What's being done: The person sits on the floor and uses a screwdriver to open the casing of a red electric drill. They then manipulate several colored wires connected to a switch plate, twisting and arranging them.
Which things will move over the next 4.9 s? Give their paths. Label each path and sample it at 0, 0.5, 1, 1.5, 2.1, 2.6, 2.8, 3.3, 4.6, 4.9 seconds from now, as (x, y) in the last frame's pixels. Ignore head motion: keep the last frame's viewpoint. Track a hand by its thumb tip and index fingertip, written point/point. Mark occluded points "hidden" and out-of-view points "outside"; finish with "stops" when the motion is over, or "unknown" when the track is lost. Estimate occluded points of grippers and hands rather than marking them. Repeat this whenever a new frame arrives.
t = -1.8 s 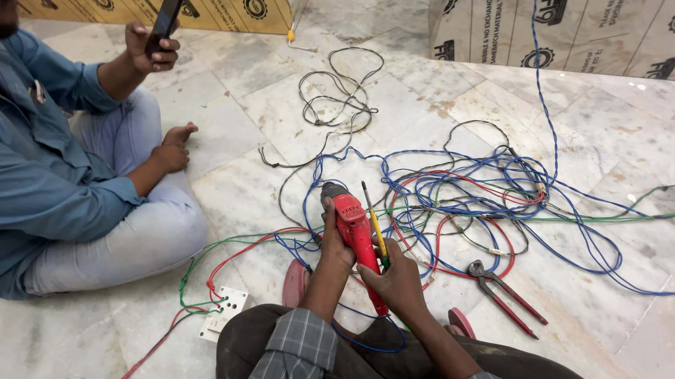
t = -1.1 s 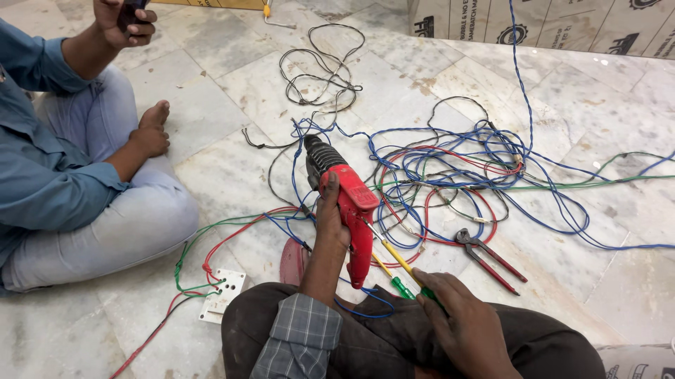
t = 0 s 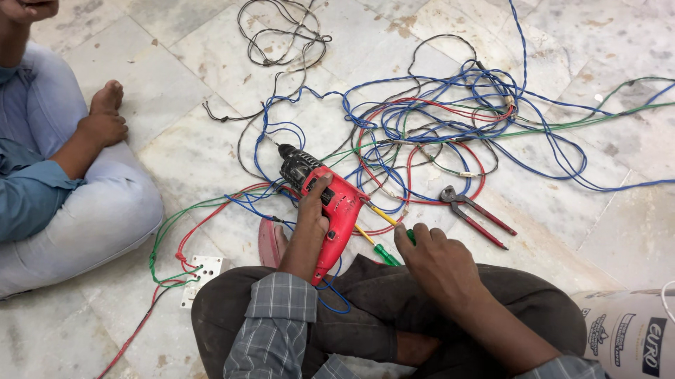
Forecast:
red electric drill: (331, 204) (330, 202) (332, 201) (331, 202) (331, 199) (320, 184) stops
shorter yellow screwdriver with green handle: (391, 220) (390, 218) (397, 223) (401, 218) (408, 206) (406, 192) (405, 185) (399, 177) (373, 183) (372, 182)
left hand: (328, 177)/(326, 176) (328, 180)/(327, 178) (333, 181)/(329, 179) (333, 182)/(323, 178) (326, 174)/(323, 172) (300, 154)/(312, 152) (299, 151)/(316, 151) (300, 152)/(313, 150) (304, 162)/(312, 158) (303, 163)/(313, 160)
right hand: (416, 254)/(402, 228) (422, 250)/(402, 223) (407, 237)/(407, 228) (431, 247)/(405, 221) (421, 230)/(424, 210) (444, 232)/(435, 206) (443, 228)/(434, 200) (434, 219)/(420, 189) (400, 217)/(397, 199) (392, 205)/(391, 195)

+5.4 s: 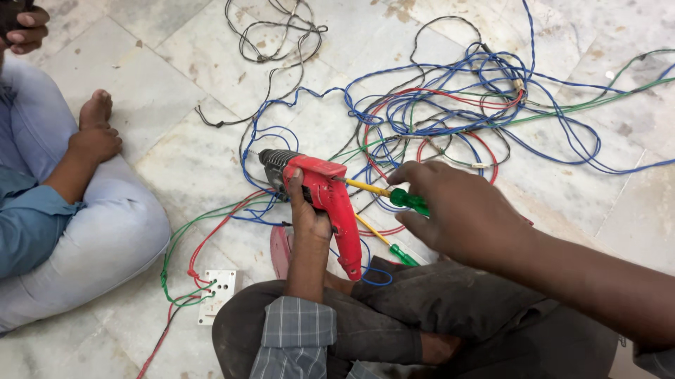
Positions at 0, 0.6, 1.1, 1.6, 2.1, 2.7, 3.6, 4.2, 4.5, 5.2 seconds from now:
red electric drill: (322, 192) (311, 194) (315, 191) (329, 194) (337, 200) (338, 205) (310, 201) (308, 198) (308, 202) (298, 196)
shorter yellow screwdriver with green handle: (380, 192) (409, 207) (401, 229) (406, 224) (397, 217) (403, 218) (460, 231) (365, 246) (357, 240) (364, 225)
left hand: (295, 173)/(305, 165) (276, 168)/(306, 164) (281, 169)/(314, 166) (297, 174)/(328, 170) (311, 178)/(330, 171) (319, 180)/(335, 177) (279, 177)/(314, 168) (272, 178)/(309, 167) (274, 178)/(312, 169) (295, 220)/(325, 196)
right hand: (397, 214)/(390, 174) (441, 241)/(439, 219) (430, 257)/(434, 230) (437, 259)/(433, 229) (436, 267)/(405, 228) (452, 258)/(418, 223) (474, 268)/(468, 249) (347, 310)/(353, 264) (343, 305)/(351, 263) (353, 278)/(351, 245)

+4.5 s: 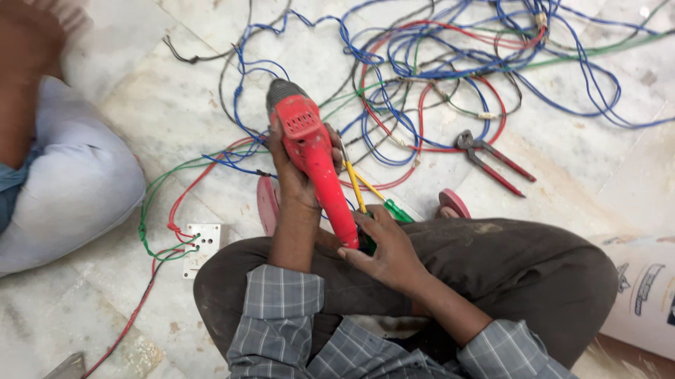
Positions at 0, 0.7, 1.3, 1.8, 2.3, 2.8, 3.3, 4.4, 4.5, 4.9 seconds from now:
red electric drill: (308, 147) (296, 140) (252, 157) (246, 160) (249, 169) (284, 194) (286, 185) (303, 146) stops
shorter yellow screwdriver with green handle: (356, 192) (363, 176) (404, 142) (404, 160) stops
long yellow screwdriver with green handle: (372, 191) (372, 191) (372, 191) (345, 173) (383, 160) (483, 250) (437, 278) (453, 256) (450, 248) (448, 247)
left hand: (269, 119)/(311, 111) (293, 166)/(325, 143) (275, 172)/(287, 151) (272, 170)/(283, 151) (281, 180)/(285, 156) (317, 199)/(319, 187) (349, 219)/(347, 216) (373, 174)/(375, 131) (378, 165)/(373, 129) (389, 161)/(379, 127)
right hand: (342, 256)/(351, 214) (353, 230)/(352, 196) (420, 169)/(405, 167) (397, 200)/(399, 185) (437, 176)/(444, 166) (529, 292)/(532, 288) (485, 330)/(477, 314) (484, 329)/(490, 311) (485, 330)/(490, 309) (486, 326)/(493, 306)

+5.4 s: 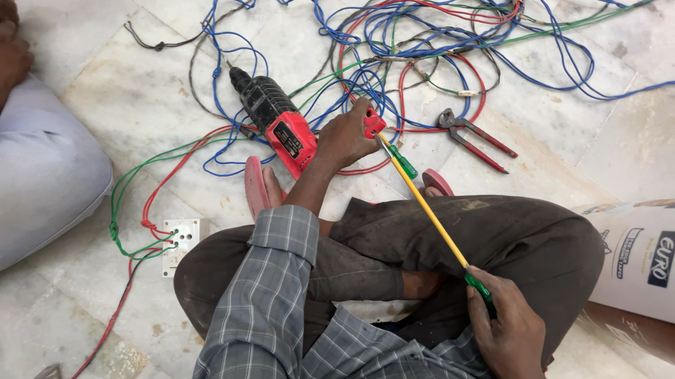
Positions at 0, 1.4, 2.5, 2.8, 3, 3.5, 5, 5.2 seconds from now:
long yellow screwdriver with green handle: (435, 219) (438, 206) (445, 212) (444, 213) (443, 211) (437, 211) (446, 207) (447, 205)
right hand: (468, 290)/(474, 271) (485, 268)/(475, 243) (484, 273)/(489, 245) (479, 271)/(483, 242) (477, 269)/(482, 244) (474, 271)/(471, 244) (485, 260)/(487, 239) (486, 259)/(486, 237)

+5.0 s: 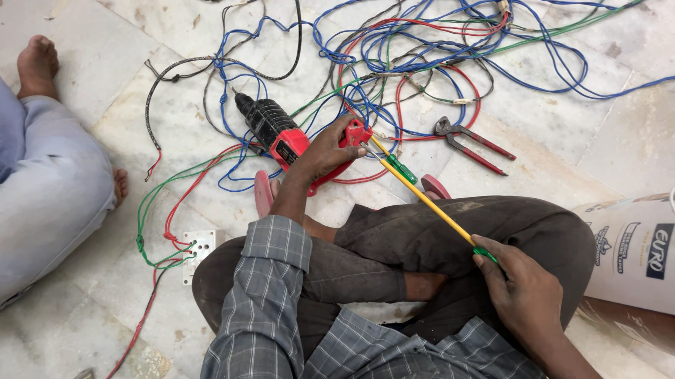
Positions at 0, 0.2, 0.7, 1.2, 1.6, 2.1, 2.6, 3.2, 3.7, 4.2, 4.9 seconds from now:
red electric drill: (290, 145) (290, 144) (289, 146) (287, 145) (287, 147) (284, 144) (285, 145) (285, 148) (287, 150) (293, 150) (285, 159)
long yellow screwdriver with green handle: (436, 208) (436, 207) (428, 206) (416, 215) (434, 210) (428, 212) (430, 212) (426, 211) (431, 216) (474, 142) (457, 142)
left hand: (368, 154)/(358, 119) (370, 152)/(355, 116) (373, 147)/(352, 117) (367, 143)/(348, 118) (366, 147)/(348, 117) (358, 149)/(354, 116) (361, 153)/(353, 117) (367, 159)/(348, 121) (363, 161)/(353, 129) (355, 173)/(349, 142) (268, 130)/(255, 135)
right hand: (476, 259)/(477, 238) (478, 258)/(476, 237) (482, 258)/(464, 232) (453, 270)/(449, 247) (474, 260)/(472, 234) (465, 262)/(465, 238) (468, 262)/(468, 237) (462, 265)/(461, 238) (473, 255)/(463, 244) (517, 169)/(518, 159) (388, 135)/(387, 121)

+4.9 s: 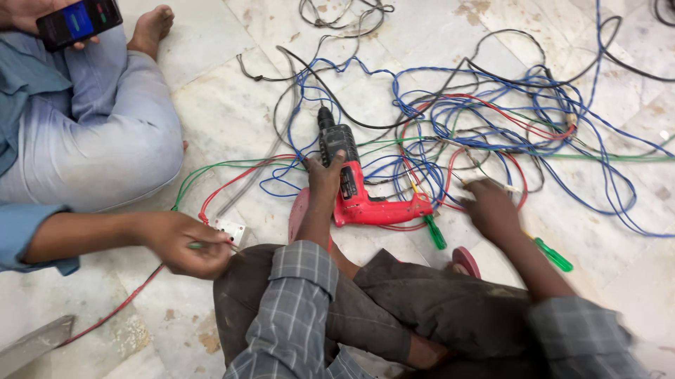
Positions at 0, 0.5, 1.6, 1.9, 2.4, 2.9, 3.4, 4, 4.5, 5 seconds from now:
red electric drill: (348, 184) (355, 173) (458, 237) (469, 226) (449, 209) (451, 211) (453, 214) (449, 216) (455, 220) (454, 212)
tangled blue wire: (480, 118) (480, 118) (480, 118) (480, 118) (480, 118) (480, 118) (480, 118) (453, 130) (447, 127) (440, 124)
left hand: (344, 153)/(327, 152) (365, 160)/(349, 156) (235, 193)/(215, 156) (271, 181)/(266, 185) (352, 154)/(332, 146) (309, 129)/(309, 124) (304, 132)/(299, 125) (328, 195)/(329, 197) unknown
right hand: (460, 200)/(464, 186) (346, 172)/(373, 145) (433, 238)/(446, 174) (459, 237)/(449, 182) (448, 242)/(429, 195) (454, 237)/(436, 191) (453, 239)/(440, 193) (437, 249)/(438, 201) (444, 233)/(444, 194) (383, 161)/(377, 129)

